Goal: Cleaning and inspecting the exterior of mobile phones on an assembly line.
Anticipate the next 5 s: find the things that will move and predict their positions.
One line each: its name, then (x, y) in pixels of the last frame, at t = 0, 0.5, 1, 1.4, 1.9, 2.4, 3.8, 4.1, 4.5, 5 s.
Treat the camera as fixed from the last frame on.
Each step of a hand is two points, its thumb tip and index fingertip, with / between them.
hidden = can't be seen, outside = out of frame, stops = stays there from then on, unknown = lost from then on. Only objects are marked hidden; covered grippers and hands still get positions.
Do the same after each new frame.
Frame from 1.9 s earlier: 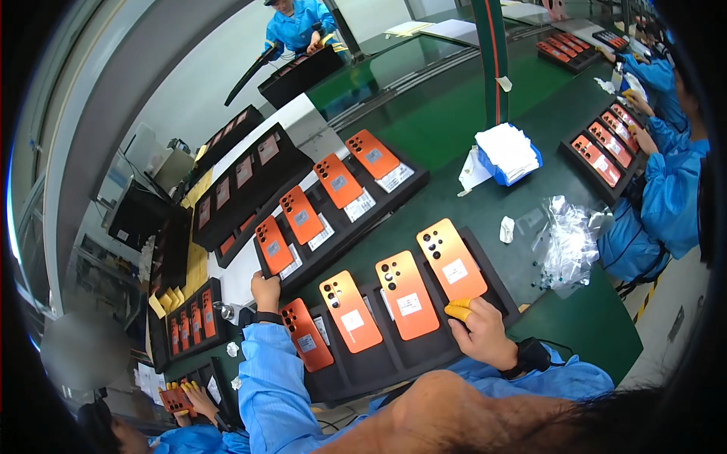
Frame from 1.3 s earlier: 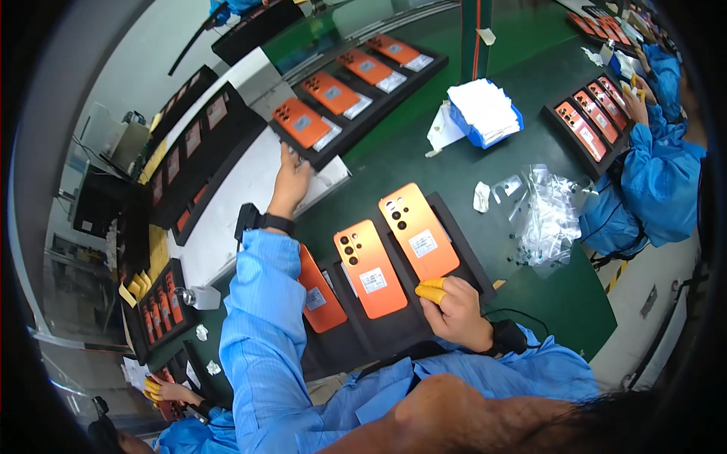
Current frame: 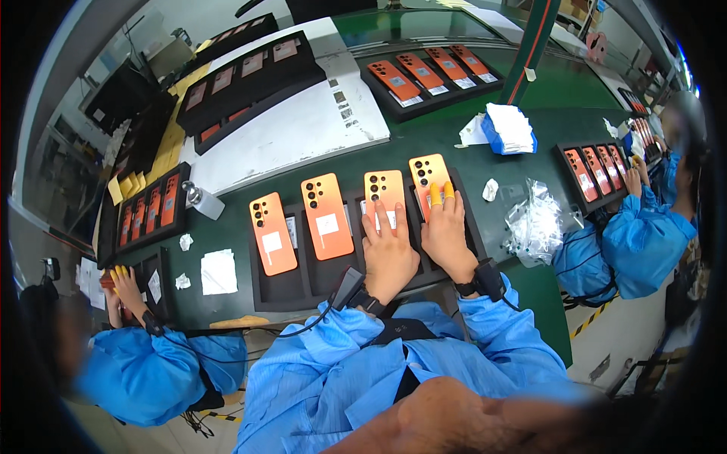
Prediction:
orange phone: (433, 188) (444, 173) (376, 191) (378, 208) (378, 206) (391, 209) (390, 211) (387, 212) (391, 192) (390, 222)
orange phone: (385, 204) (371, 198) (365, 195) (373, 208) (371, 207) (382, 209) (383, 211) (380, 211) (383, 191) (382, 221)
left hand: (406, 251)/(398, 209) (380, 233)/(361, 201) (374, 227)/(366, 203) (371, 233)/(369, 210) (371, 230)/(370, 206) (371, 238)/(368, 208) (370, 230)/(372, 190) (371, 228)/(377, 191) (369, 231)/(370, 195) (367, 252)/(370, 215)
right hand: (428, 226)/(436, 192) (448, 207)/(453, 203) (386, 224)/(390, 222) (395, 226)/(390, 212) (391, 221)/(395, 203) (383, 241)/(395, 201) (403, 231)/(394, 198) (404, 229)/(392, 199) (409, 237)/(402, 200) (406, 252)/(407, 219)

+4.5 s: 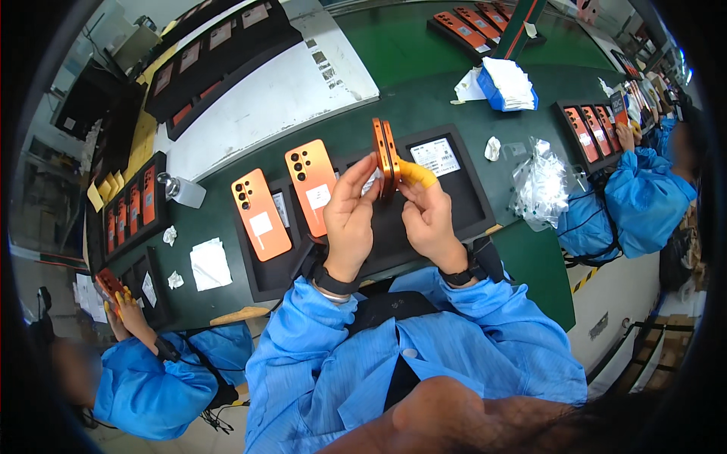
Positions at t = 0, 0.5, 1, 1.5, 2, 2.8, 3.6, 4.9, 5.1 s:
orange phone: (391, 157) (392, 190) (396, 196) (390, 234) (392, 228) (401, 160) (432, 151) stops
orange phone: (381, 155) (382, 189) (386, 193) (380, 236) (380, 229) (371, 163) (376, 168) stops
orange phone: (312, 187) (312, 187) (312, 187) (312, 187) (312, 187) (312, 187) (316, 179) (336, 168) (336, 165)
orange phone: (261, 215) (261, 215) (261, 215) (261, 215) (261, 215) (261, 215) (261, 215) (243, 204) (250, 193)
left hand: (368, 202)/(366, 161) (368, 225)/(368, 184) (371, 226)/(372, 181) (367, 214)/(373, 202) (381, 221)/(381, 198) (389, 150)/(349, 140) (337, 168)/(302, 141) (260, 226)/(246, 212) (262, 218)/(255, 208)
right hand: (413, 205)/(403, 165) (411, 222)/(410, 185) (418, 213)/(412, 182) (399, 235)/(396, 207) (393, 226)/(411, 186) (413, 166)/(428, 137) (449, 150)/(455, 131) (348, 200)/(353, 175) (348, 200)/(350, 177)

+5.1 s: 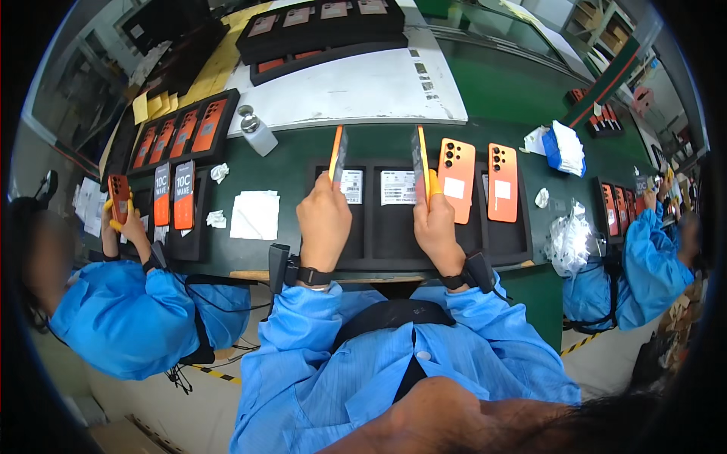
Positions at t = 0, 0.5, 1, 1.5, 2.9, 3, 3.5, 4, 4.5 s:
orange phone: (421, 166) (416, 163) (412, 173) (411, 176) (417, 187) (419, 184) (408, 194) (407, 203) (415, 182)
orange phone: (338, 159) (404, 160) (406, 176) (404, 177) (409, 187) (411, 184) (401, 193) (400, 202) (407, 181)
left hand: (339, 188)/(333, 176) (400, 189)/(396, 175) (391, 196)/(394, 177) (393, 199)/(398, 179) (395, 213)/(388, 178) (396, 213)/(391, 176) (386, 211)/(385, 176) (391, 211)/(396, 179) (392, 206)/(401, 169)
right hand: (419, 200)/(425, 181) (412, 200)/(419, 174) (418, 197)/(415, 178) (416, 197)/(418, 177) (420, 219)/(431, 180) (421, 220)/(432, 177) (425, 224)/(431, 185) (419, 219)/(422, 186) (430, 214)/(436, 175)

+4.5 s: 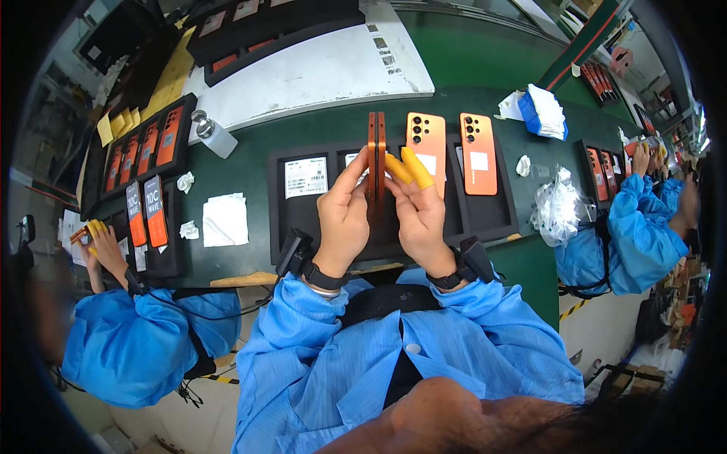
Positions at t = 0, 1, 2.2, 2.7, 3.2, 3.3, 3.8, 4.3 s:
black foam phone tray: (394, 202) (394, 202) (394, 202) (394, 202) (394, 202) (394, 190) (394, 182) (384, 163)
orange phone: (478, 154) (478, 154) (478, 154) (478, 154) (478, 154) (478, 154) (476, 153) (471, 137)
orange phone: (382, 165) (374, 205) (351, 158) (358, 133) (360, 148) (360, 148) (352, 144) (348, 143)
orange phone: (373, 165) (367, 205) (338, 162) (304, 152) (302, 160) (302, 160) (298, 155) (284, 149)
left hand: (360, 193)/(365, 153) (350, 208)/(354, 195) (341, 187)/(314, 146) (312, 171)/(292, 141) (282, 188)/(265, 170) (276, 195)/(259, 182) (269, 189)/(267, 188) (249, 176)/(252, 167)
right hand: (402, 197)/(404, 155) (385, 211)/(384, 186) (347, 170)/(358, 143) (348, 165)/(364, 137) (466, 178)/(477, 163) (493, 190)/(506, 178) (493, 195)/(498, 192) (488, 155)/(494, 149)

